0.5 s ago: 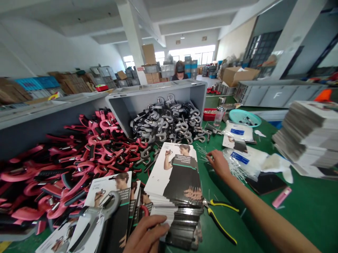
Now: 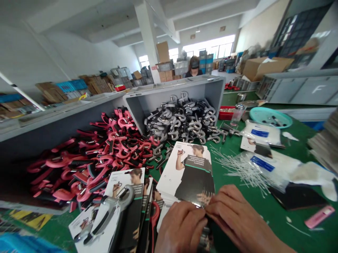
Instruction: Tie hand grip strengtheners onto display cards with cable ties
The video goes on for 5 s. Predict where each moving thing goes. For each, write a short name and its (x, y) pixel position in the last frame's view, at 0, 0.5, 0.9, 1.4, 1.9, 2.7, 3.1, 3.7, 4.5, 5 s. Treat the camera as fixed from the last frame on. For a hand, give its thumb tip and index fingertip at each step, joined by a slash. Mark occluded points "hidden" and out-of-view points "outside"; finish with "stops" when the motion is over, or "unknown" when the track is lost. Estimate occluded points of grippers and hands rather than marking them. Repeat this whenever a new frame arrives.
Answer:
printed black and white display card: (189, 174) (189, 174) (187, 177) (173, 166) (178, 209) (177, 184) (182, 196) (184, 199) (182, 188) (178, 183)
white cable tie: hidden hidden (256, 219) (239, 197) (185, 176) (183, 163) (183, 167) (178, 175) (183, 176) (178, 177)
left hand: (200, 217)/(206, 214) (187, 219)/(189, 224) (177, 207)/(180, 204) (154, 168)/(154, 165) (146, 223)/(151, 218) (144, 184)/(161, 178) (174, 185)/(173, 182) (167, 224)/(179, 207) (171, 193)/(178, 200) (170, 187)/(167, 195)

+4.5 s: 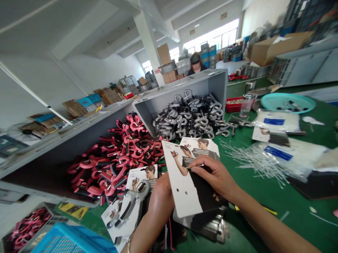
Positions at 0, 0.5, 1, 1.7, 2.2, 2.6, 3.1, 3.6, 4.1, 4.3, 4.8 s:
printed black and white display card: (191, 179) (187, 175) (182, 169) (186, 176) (197, 170) (193, 167) (196, 187) (196, 186) (200, 188) (206, 184) (222, 212)
white cable tie: (190, 167) (186, 168) (184, 163) (188, 162) (194, 159) hidden hidden hidden hidden hidden (225, 194)
white cable tie: hidden hidden hidden hidden hidden (233, 128) (207, 160) (212, 158) (192, 157) (194, 150) (179, 182)
left hand: (181, 183)/(187, 188) (179, 177)/(177, 184) unknown
right hand: (193, 168)/(190, 169) (196, 167)/(186, 168) (188, 169)/(185, 163) (228, 159)/(224, 157) (226, 151)/(226, 147) (244, 118)/(243, 116) (206, 164)/(198, 160) (210, 164)/(200, 162) (186, 160)/(185, 161) (190, 153)/(191, 156) (187, 170)/(190, 170)

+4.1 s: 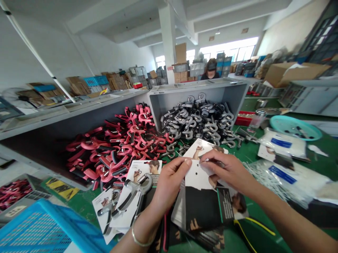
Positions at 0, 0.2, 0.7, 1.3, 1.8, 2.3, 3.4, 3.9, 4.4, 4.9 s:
printed black and white display card: (210, 195) (216, 192) (235, 224) (215, 240) (229, 238) (226, 204) (193, 169) (199, 175) (205, 181) (205, 181)
white cable tie: hidden hidden (248, 207) outside (247, 234) (237, 192) (202, 155) (205, 161) (207, 166) hidden
white cable tie: (205, 161) (209, 155) (192, 185) (204, 195) (185, 190) (199, 164) (184, 170) (202, 180) (221, 191) (221, 191)
grey and black hand grip strengthener: (244, 136) (244, 136) (244, 136) (244, 136) (244, 136) (244, 136) hidden (234, 137) (255, 140) (214, 147)
left hand: (189, 161)/(196, 162) (191, 166)/(194, 169) (189, 206)/(199, 205) (191, 211)/(198, 217) (188, 203)/(197, 205) (197, 180)/(201, 181) (174, 165)/(168, 159) unknown
right hand: (204, 163)/(202, 164) (210, 157)/(209, 160) (207, 174)/(207, 175) (203, 198)/(200, 197) (203, 188)/(203, 188) (199, 166)/(197, 167) (240, 140)/(233, 132) (231, 147)/(232, 144) (260, 131)/(261, 137) (225, 144)/(214, 140)

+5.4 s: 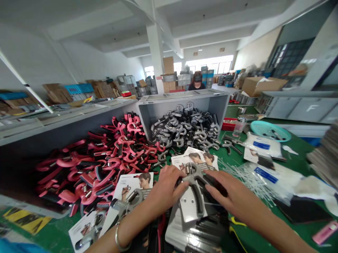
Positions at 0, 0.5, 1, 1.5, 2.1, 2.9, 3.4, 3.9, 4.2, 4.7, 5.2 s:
white cable tie: (208, 204) (208, 204) (208, 204) (208, 204) (208, 204) (196, 199) (189, 196) (192, 199) stops
left hand: (187, 180)/(186, 178) (193, 172)/(195, 173) (194, 175)/(196, 175) (194, 175)/(197, 174) (202, 179)/(204, 181) (185, 206)/(186, 201) (179, 198)/(179, 201) (188, 197)/(190, 193) (189, 196)/(189, 190) (188, 198)/(188, 189) (187, 197)/(187, 188)
right hand: (209, 185)/(204, 170) (199, 184)/(199, 186) (199, 176)/(199, 181) (199, 181)/(199, 185) (201, 175)/(197, 171) (203, 222)/(199, 221) (194, 197)/(190, 195) (199, 199)/(203, 205) stops

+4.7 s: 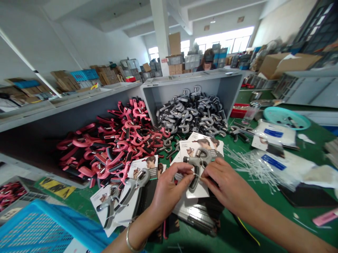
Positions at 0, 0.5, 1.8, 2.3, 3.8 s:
left hand: (191, 176)/(191, 168) (191, 175)/(191, 167) (194, 175)/(191, 163) (192, 174)/(190, 162) (192, 187)/(191, 176)
right hand: (201, 177)/(206, 183) (201, 177)/(205, 184) (203, 178)/(207, 186) (203, 178)/(206, 185) (200, 178)/(200, 180)

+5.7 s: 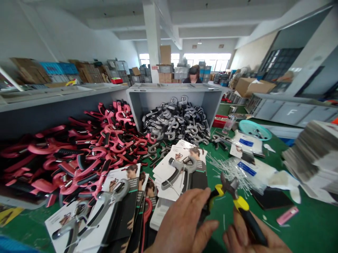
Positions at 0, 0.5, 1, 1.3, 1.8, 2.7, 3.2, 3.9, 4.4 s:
yellow and black cutting pliers: hidden (230, 208) (240, 198) (211, 176) (196, 166) (198, 172) (189, 176) (192, 177) hidden
left hand: (212, 224)/(211, 193) (217, 209)/(216, 208) (202, 207)/(208, 195) (166, 186)/(168, 175) (166, 186)/(168, 175) (166, 186)/(168, 176) (166, 186)/(168, 176) stops

